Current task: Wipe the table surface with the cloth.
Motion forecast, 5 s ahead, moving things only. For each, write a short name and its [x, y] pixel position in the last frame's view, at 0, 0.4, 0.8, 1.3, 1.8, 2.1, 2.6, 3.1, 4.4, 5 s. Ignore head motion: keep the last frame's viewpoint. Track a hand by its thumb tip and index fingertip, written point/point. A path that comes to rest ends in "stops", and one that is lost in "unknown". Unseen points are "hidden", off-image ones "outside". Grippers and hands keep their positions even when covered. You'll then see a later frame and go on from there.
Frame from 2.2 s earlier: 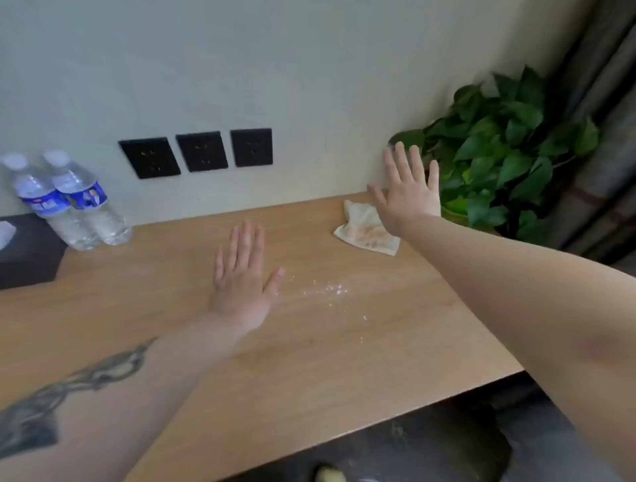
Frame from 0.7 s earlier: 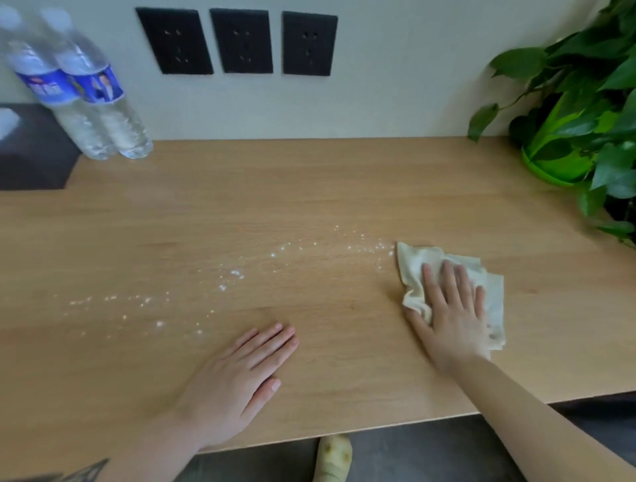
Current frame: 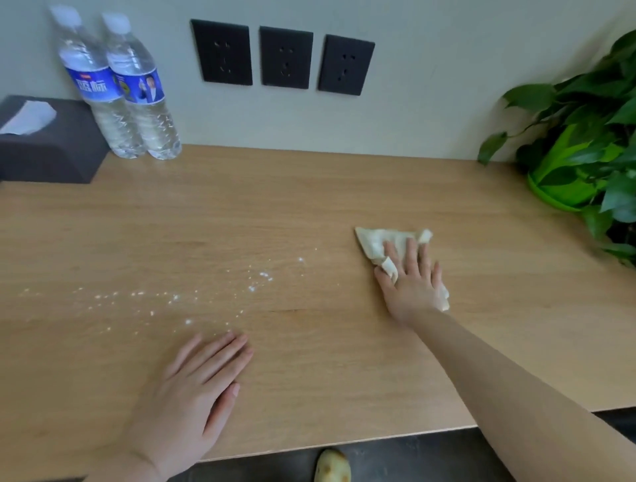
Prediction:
cream cleaning cloth: [399, 260] [311, 284] [429, 284] [374, 287] [277, 289] [161, 306] [181, 305] [286, 317] [117, 286] [61, 273]
left hand: [237, 386]/[252, 351] [237, 385]/[251, 355] [236, 387]/[250, 356] [113, 364]/[59, 330] [67, 365]/outside [74, 364]/[7, 350] [45, 376]/[3, 339] [46, 375]/[2, 340] outside outside
right hand: [382, 266]/[393, 239] [301, 319]/[302, 274] [384, 272]/[416, 257] [339, 280]/[368, 259] [258, 299]/[284, 263] [129, 336]/[145, 285] [144, 325]/[170, 276] [251, 310]/[295, 286] [100, 296]/[142, 259] [53, 279]/[91, 246]

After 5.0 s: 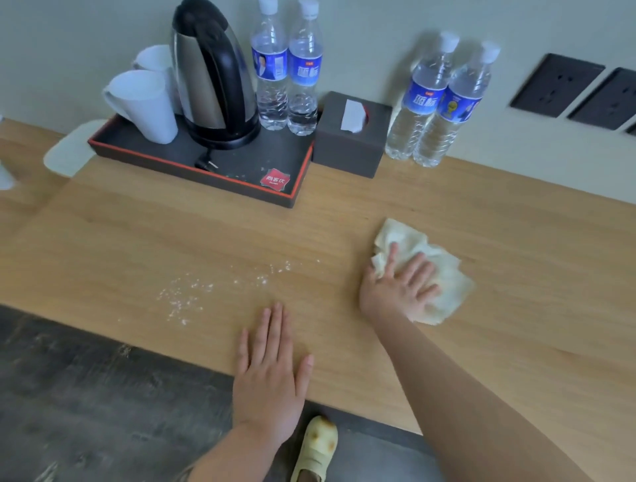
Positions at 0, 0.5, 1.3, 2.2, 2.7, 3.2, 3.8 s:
cream cleaning cloth: [420, 269] [432, 290] [241, 273] [285, 285] [229, 328] [135, 242] [390, 330]
left hand: [309, 353]/[282, 316] [131, 274]/[98, 250] [111, 260]/[98, 229] [106, 262]/[98, 230] [105, 262]/[98, 230] [60, 253]/[23, 225] [101, 255]/[83, 229]
right hand: [370, 262]/[397, 241] [392, 288]/[421, 269] [196, 290]/[216, 253] [238, 297]/[275, 267] [201, 383]/[204, 327] [92, 266]/[96, 227] [347, 313]/[380, 289]

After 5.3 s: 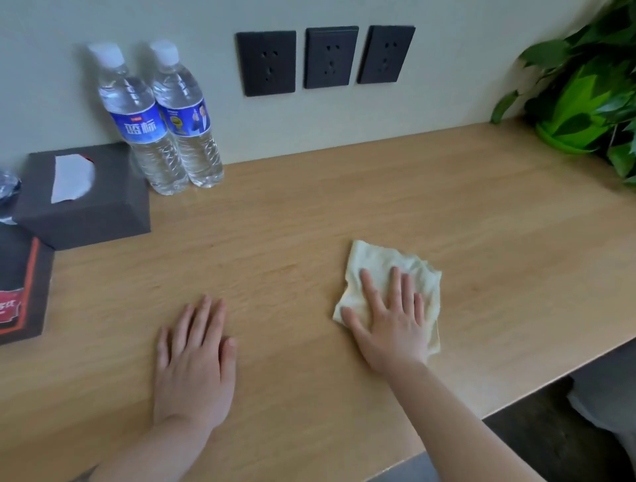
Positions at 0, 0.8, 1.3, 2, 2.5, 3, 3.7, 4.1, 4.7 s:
cream cleaning cloth: [391, 294] [332, 283] [324, 243] [373, 231] [530, 288] [489, 318] [435, 238] [425, 228] [447, 200]
left hand: [225, 334]/[220, 302] [229, 336]/[217, 299] [225, 331]/[214, 294] [227, 334]/[214, 298] [224, 333]/[215, 297] [228, 333]/[225, 298] [309, 268]/[297, 239] [321, 232]/[304, 200] [329, 225]/[313, 200]
right hand: [343, 307]/[367, 266] [286, 303]/[296, 265] [284, 256]/[297, 223] [338, 237]/[356, 213] [488, 272]/[520, 264] [456, 325]/[475, 293] [394, 228]/[416, 212] [407, 246]/[410, 219] [432, 215]/[435, 192]

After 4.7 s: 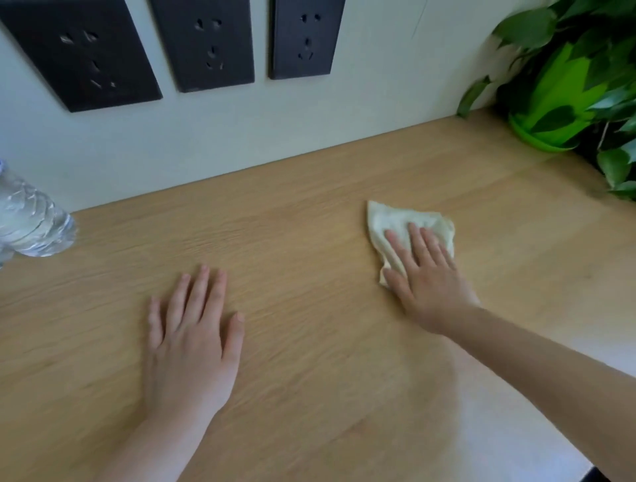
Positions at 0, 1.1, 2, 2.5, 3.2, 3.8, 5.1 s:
cream cleaning cloth: [409, 241] [455, 347] [566, 264] outside [582, 209] [491, 152] [584, 280]
left hand: [238, 310]/[217, 264] [241, 309]/[221, 272] [484, 291]/[480, 255] [490, 290]/[475, 258] [490, 287]/[473, 255] [486, 286]/[470, 254] [488, 288]/[469, 259]
right hand: [391, 264]/[394, 226] [442, 389]/[437, 338] [527, 251]/[553, 239] [615, 263]/[635, 249] [540, 191]/[556, 178] [454, 141]/[464, 126] [557, 296]/[559, 261]

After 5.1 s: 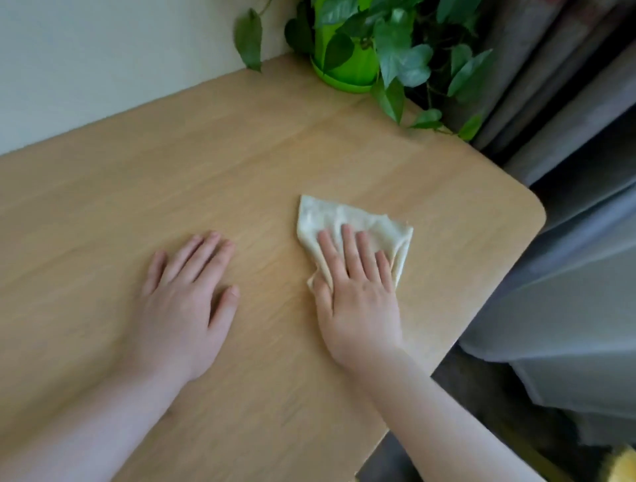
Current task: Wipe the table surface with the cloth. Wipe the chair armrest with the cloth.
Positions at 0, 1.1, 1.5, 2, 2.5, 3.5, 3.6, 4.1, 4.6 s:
cream cleaning cloth: [354, 244] [361, 304] [397, 247] [389, 340] outside outside outside outside outside
left hand: [235, 284]/[230, 247] [232, 327]/[253, 300] [214, 309]/[233, 274] [289, 334]/[291, 278] outside outside outside outside outside
right hand: [322, 271]/[331, 226] [324, 337]/[342, 286] [351, 250]/[382, 221] [360, 378]/[379, 333] outside outside outside outside outside

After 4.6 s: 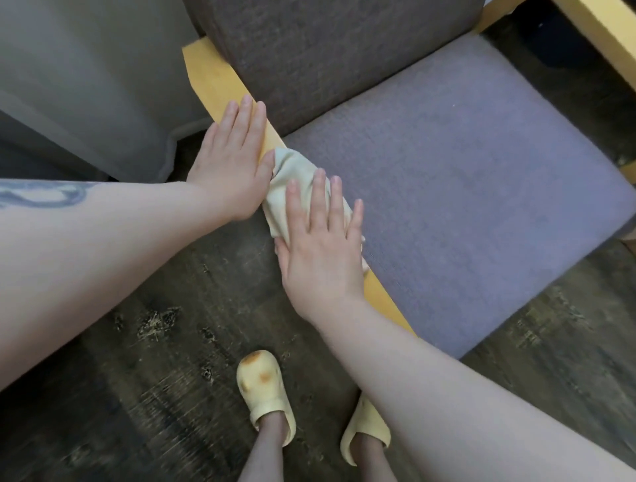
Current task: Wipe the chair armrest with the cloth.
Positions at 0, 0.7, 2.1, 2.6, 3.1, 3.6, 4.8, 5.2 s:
cream cleaning cloth: [307, 201] [321, 230] [265, 150] [247, 115] [283, 171] [333, 249] [354, 276] [399, 353]
left hand: [271, 148]/[258, 102] [278, 174]/[258, 125] [230, 100]/[214, 69] [223, 95]/[207, 61] [242, 123]/[228, 78] [258, 138]/[235, 91] [284, 158]/[255, 109] [285, 160]/[257, 109]
right hand: [284, 235]/[303, 182] [314, 288]/[317, 231] [259, 210]/[249, 149] [235, 170]/[229, 112] [267, 215]/[267, 156] [319, 299]/[319, 242] [340, 321]/[348, 270] [392, 393]/[391, 349]

